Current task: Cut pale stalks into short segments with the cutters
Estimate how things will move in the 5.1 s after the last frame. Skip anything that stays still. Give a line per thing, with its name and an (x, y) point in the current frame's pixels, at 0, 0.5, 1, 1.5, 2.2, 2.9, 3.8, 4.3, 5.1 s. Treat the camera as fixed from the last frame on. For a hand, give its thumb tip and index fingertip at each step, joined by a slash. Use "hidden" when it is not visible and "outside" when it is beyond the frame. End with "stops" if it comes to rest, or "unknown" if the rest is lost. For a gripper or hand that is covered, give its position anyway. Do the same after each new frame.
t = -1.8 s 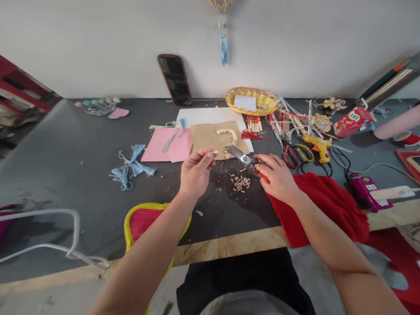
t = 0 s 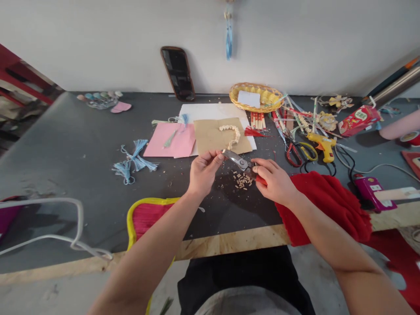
left hand: (225, 155)/(223, 155) (227, 158)/(224, 157) (227, 158)/(225, 159) (227, 158)/(226, 160) (228, 158)/(228, 162) (229, 160)/(229, 165) (228, 160)/(226, 164) (227, 159)/(225, 161) (230, 163)/(225, 166)
right hand: (259, 178)/(249, 171) (256, 178)/(251, 163) (256, 178)/(256, 169) (256, 177)/(256, 164) (261, 176)/(258, 167) (258, 178)/(256, 168) (255, 179)/(254, 168) (256, 177)/(255, 165) (256, 180)/(254, 170)

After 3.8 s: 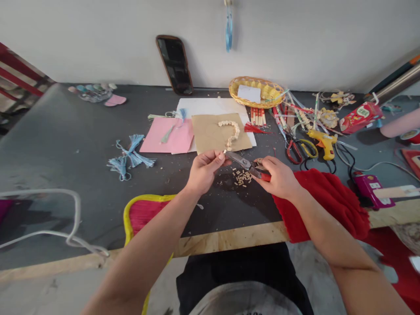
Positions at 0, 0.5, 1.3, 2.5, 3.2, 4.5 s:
right hand: (255, 176)/(254, 165) (256, 174)/(254, 162) (255, 177)/(253, 167) (256, 176)/(256, 175) (255, 176)/(257, 172) (255, 179)/(248, 166)

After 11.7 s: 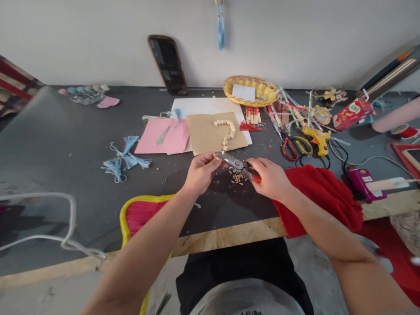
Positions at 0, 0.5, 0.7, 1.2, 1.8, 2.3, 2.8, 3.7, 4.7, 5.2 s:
cutters with red and black handles: (241, 166) (240, 166) (241, 166) (240, 164) (275, 139) stops
pale stalk: (217, 157) (216, 156) (217, 156) (216, 156) (227, 158) (238, 172) (238, 169) stops
left hand: (225, 158)/(224, 162) (225, 158)/(222, 160) (226, 159)/(224, 161) (224, 158)/(221, 160) (230, 162)/(228, 162) (237, 172)/(238, 176) (237, 170)/(235, 175) (240, 171)/(237, 179) (239, 169)/(239, 171) (240, 171)/(240, 172)
right hand: (253, 177)/(246, 163) (249, 177)/(242, 160) (252, 177)/(244, 162) (255, 173)/(246, 152) (278, 147)/(284, 135) (239, 174)/(241, 176) (241, 172)/(240, 173) (242, 172)/(244, 177) (243, 170)/(242, 172) (243, 169)/(242, 171)

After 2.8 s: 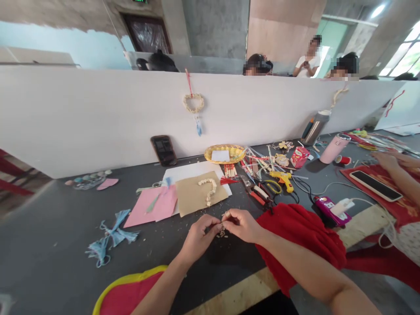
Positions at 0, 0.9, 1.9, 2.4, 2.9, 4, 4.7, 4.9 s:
right hand: (223, 224)/(223, 225) (223, 225)/(226, 229) (224, 222)/(225, 224) (225, 221)/(225, 224) (225, 225)/(225, 228) (224, 222)/(224, 225) (224, 224)/(224, 227) (229, 215)/(227, 209)

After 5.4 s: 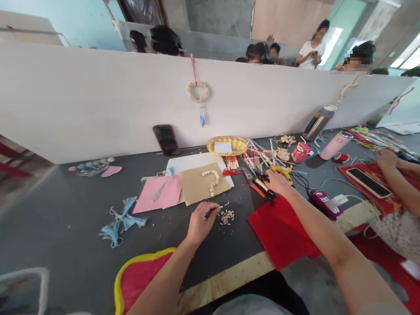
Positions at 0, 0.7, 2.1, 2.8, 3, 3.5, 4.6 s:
pale stalk: (220, 207) (213, 196) (215, 199) (217, 203) (217, 203) (216, 203) (216, 199)
scissors with red and yellow handles: (264, 177) hidden (226, 205) (227, 207) (227, 207) (227, 207) (230, 202)
left hand: (218, 209)/(219, 211) (214, 198)/(215, 199) (217, 201)/(218, 201) stops

